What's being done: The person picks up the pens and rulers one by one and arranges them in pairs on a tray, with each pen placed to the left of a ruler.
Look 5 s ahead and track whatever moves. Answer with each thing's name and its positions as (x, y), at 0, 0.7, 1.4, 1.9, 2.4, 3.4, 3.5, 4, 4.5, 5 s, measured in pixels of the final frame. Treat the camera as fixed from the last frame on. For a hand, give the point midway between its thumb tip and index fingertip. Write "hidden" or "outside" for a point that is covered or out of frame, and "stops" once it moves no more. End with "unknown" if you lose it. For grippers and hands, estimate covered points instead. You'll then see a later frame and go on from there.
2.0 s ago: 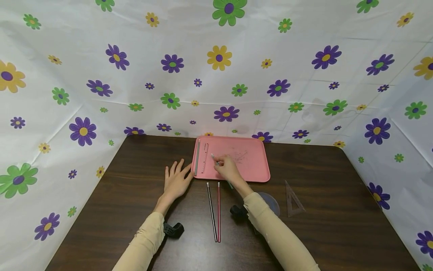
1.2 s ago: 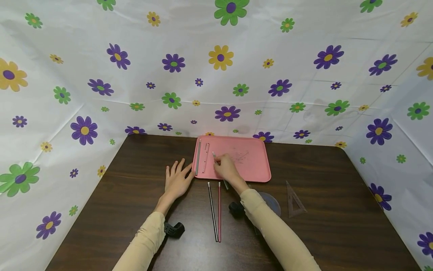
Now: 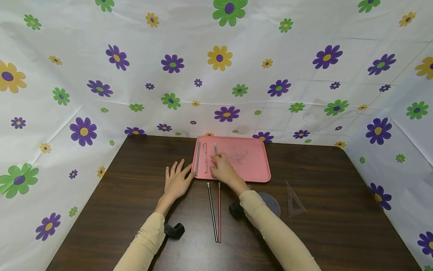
right hand: (213, 162) (210, 167) (214, 168) (224, 178) (229, 185) (249, 198) (250, 200) (250, 201) (250, 200) (249, 190)

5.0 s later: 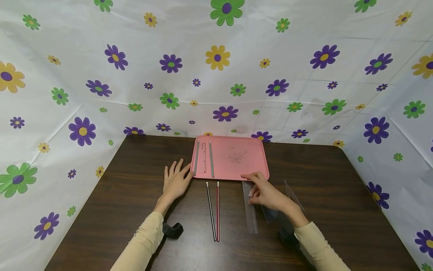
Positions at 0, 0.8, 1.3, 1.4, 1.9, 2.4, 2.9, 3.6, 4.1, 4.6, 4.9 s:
clear straight ruler: (250, 206) (248, 200) (244, 191) (244, 189) (240, 181) (235, 175) (231, 170) (225, 164) (221, 161) stops
right hand: (248, 189) (248, 183) (247, 176) (247, 174) (244, 170) (239, 166) (236, 163) (230, 157) (226, 158) (223, 161) (222, 162)

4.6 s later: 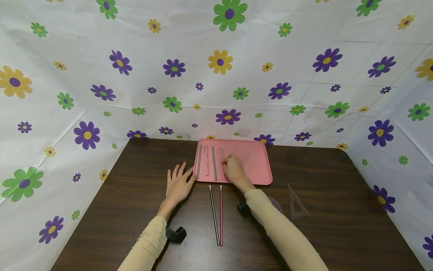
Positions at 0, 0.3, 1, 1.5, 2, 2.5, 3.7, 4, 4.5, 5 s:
right hand: (225, 164) (225, 165) (221, 167) (218, 173) (212, 183) (210, 190) (210, 204) (210, 207) stops

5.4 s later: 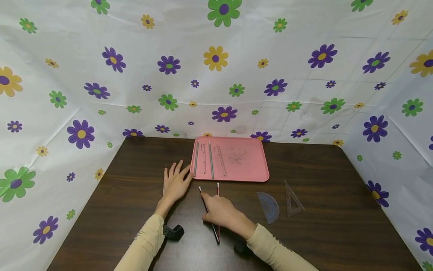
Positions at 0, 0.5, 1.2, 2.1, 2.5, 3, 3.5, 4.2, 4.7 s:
black pencil: (209, 215) (212, 207) (218, 192) (228, 174) (232, 167) (232, 162) (231, 160) (228, 160) (227, 160)
right hand: (206, 206) (209, 196) (218, 182) (230, 166) (234, 161) (234, 158) (232, 157) (231, 159) (234, 163)

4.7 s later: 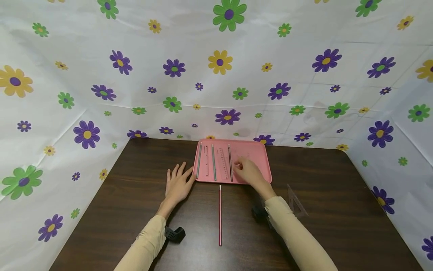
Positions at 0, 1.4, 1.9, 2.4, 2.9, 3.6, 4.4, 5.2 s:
clear semicircular protractor: (271, 210) (271, 210) (271, 210) (271, 210) (272, 211) (267, 210) (264, 207) (263, 191)
right hand: (237, 166) (250, 192) (259, 205) (266, 212) (266, 211) (270, 207) (268, 201) (269, 187)

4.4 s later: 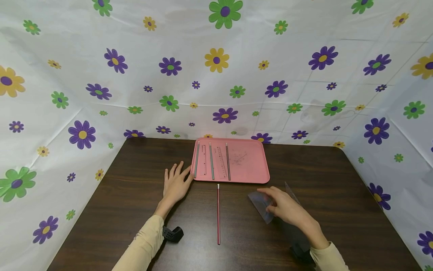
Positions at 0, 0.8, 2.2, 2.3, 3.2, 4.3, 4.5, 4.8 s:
clear semicircular protractor: (262, 205) (260, 189) (247, 169) (246, 168) (237, 163) stops
right hand: (266, 200) (267, 185) (253, 164) (252, 163) (242, 163) (228, 180) (225, 184) (221, 190)

